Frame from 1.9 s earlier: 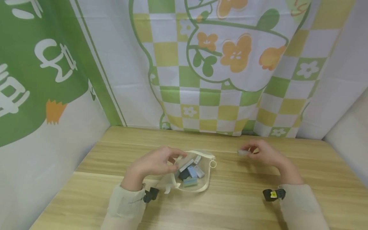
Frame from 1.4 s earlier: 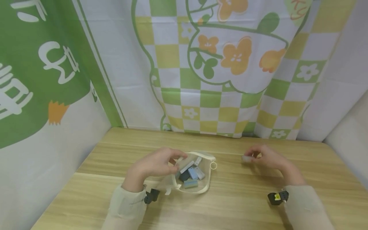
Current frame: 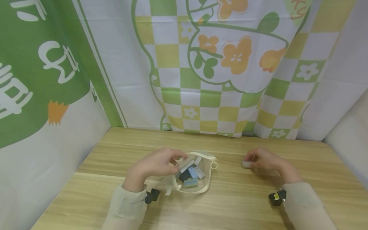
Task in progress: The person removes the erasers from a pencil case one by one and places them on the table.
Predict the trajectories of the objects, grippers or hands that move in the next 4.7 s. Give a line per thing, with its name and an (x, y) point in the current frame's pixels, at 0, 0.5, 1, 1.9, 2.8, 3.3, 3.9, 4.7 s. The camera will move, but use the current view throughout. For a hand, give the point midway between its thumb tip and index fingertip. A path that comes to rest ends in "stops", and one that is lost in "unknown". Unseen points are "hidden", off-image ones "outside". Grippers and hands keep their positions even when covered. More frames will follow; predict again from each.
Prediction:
right hand: (240, 163) (240, 164) (240, 164) (236, 159) (226, 158) (220, 159) (213, 163) (200, 170)

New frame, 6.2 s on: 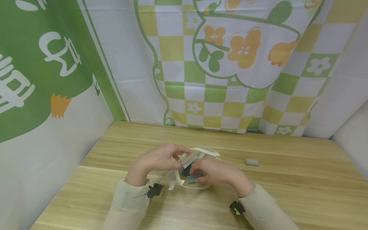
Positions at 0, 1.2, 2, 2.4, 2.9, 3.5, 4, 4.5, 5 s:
blue-green eraser: (194, 179) (194, 179) (194, 180) (194, 180) (195, 179) (197, 178) (198, 178) (201, 176) (205, 172)
right hand: (189, 177) (188, 178) (189, 178) (189, 178) (190, 177) (192, 177) (193, 177) (195, 175) (198, 172)

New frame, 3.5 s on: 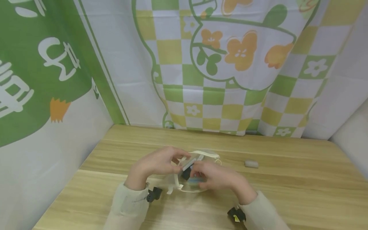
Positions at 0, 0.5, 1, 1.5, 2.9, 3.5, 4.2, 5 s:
blue-green eraser: (195, 181) (197, 180) (200, 178) (204, 175) (212, 169) (217, 165) (222, 161) (230, 159)
right hand: (191, 179) (192, 179) (194, 177) (197, 174) (203, 168) (210, 164) (216, 160) (223, 159)

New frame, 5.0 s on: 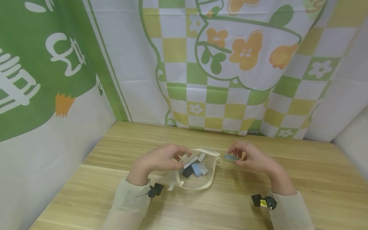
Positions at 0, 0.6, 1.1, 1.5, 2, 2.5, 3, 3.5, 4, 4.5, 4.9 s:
blue-green eraser: (232, 158) (237, 160) (243, 159) (247, 160) (251, 161) (255, 162) (260, 163) (265, 164) (271, 166) (272, 168) (272, 169)
right hand: (225, 158) (230, 159) (235, 158) (240, 158) (245, 159) (247, 160) (252, 162) (259, 163) (264, 166) stops

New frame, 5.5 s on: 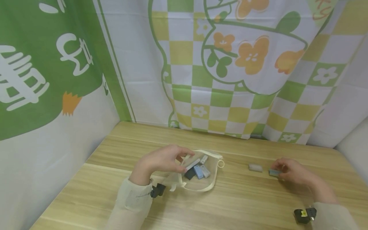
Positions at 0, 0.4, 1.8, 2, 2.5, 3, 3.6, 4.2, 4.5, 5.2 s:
right hand: (268, 172) (268, 172) (259, 160) (256, 160) (247, 160) (240, 160) (232, 161) (227, 163) (224, 164) (216, 167)

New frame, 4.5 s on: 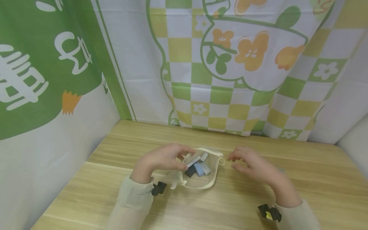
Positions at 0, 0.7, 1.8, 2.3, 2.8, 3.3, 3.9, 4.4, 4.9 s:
right hand: (224, 162) (215, 165) (200, 168) (195, 170) (191, 170) stops

